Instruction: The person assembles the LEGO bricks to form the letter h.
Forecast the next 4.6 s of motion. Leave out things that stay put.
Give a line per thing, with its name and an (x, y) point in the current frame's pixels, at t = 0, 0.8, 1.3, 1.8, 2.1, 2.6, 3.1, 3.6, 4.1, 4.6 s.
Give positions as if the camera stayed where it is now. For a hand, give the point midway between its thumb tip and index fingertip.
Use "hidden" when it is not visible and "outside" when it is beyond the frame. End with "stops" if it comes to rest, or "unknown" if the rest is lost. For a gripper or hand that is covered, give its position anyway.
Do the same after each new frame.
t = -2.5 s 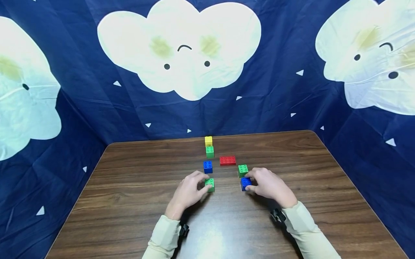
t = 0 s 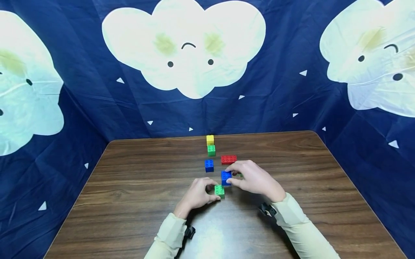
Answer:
blue square LEGO brick: (226, 178) (220, 186) stops
right hand: (221, 178) (214, 187) (213, 189) (216, 190) (215, 189) (216, 189) (215, 189) (216, 191) (214, 190) (213, 187)

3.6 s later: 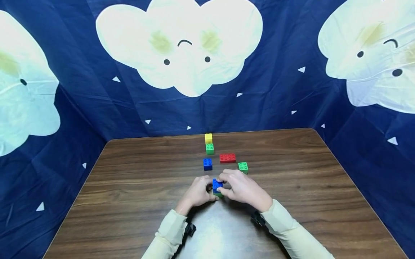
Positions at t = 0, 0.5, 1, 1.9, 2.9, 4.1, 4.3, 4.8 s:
green square LEGO brick: (219, 195) (219, 196) (219, 197) (217, 198) (178, 174) stops
blue square LEGO brick: (218, 186) (217, 187) (217, 186) (214, 189) (174, 166) stops
left hand: (211, 196) (212, 193) (213, 191) (206, 196) (168, 169) (199, 161) stops
right hand: (214, 190) (212, 189) (211, 186) (236, 167) stops

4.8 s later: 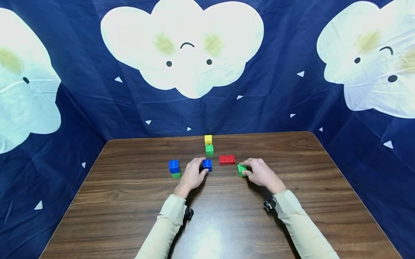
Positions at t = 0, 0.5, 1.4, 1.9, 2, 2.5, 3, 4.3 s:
blue square LEGO brick: (207, 165) (208, 167) (217, 183) (217, 183) (217, 183) (217, 184) stops
green square LEGO brick: (241, 170) (241, 170) (241, 170) (241, 170) (241, 170) (242, 171) (236, 169) (217, 176)
left hand: (201, 164) (202, 165) (211, 183) (211, 184) (211, 184) (211, 185) (211, 185) (211, 189)
right hand: (236, 168) (235, 168) (236, 169) (236, 169) (236, 169) (236, 169) (230, 168) (211, 178)

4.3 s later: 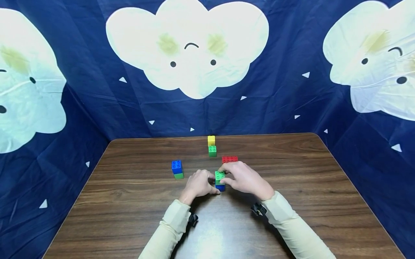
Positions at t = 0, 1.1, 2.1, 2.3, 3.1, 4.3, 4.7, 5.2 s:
left hand: (214, 190) (212, 190) (212, 190) (212, 190) (211, 190) (200, 173) (182, 163) (172, 164)

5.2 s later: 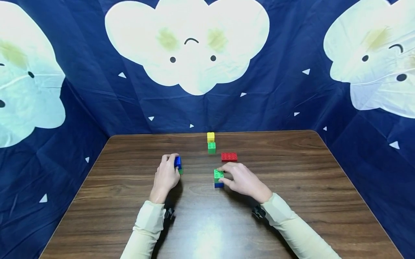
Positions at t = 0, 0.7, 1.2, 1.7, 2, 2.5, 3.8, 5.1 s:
green square LEGO brick: (181, 171) (205, 181) (212, 183) (213, 184) (213, 185) (213, 185) (214, 185) (221, 185)
blue square LEGO brick: (178, 162) (203, 172) (210, 174) (212, 175) (212, 175) (213, 175) (212, 176) (219, 176)
blue square LEGO brick: (219, 185) (235, 177) (238, 182) stops
green square LEGO brick: (219, 176) (236, 167) (238, 172) stops
left hand: (172, 161) (199, 170) (208, 173) (209, 176) (208, 176) (209, 177) (206, 181) (213, 183)
right hand: (213, 176) (230, 166) (233, 171) (232, 174) (232, 174) (229, 155) (220, 152) (221, 158)

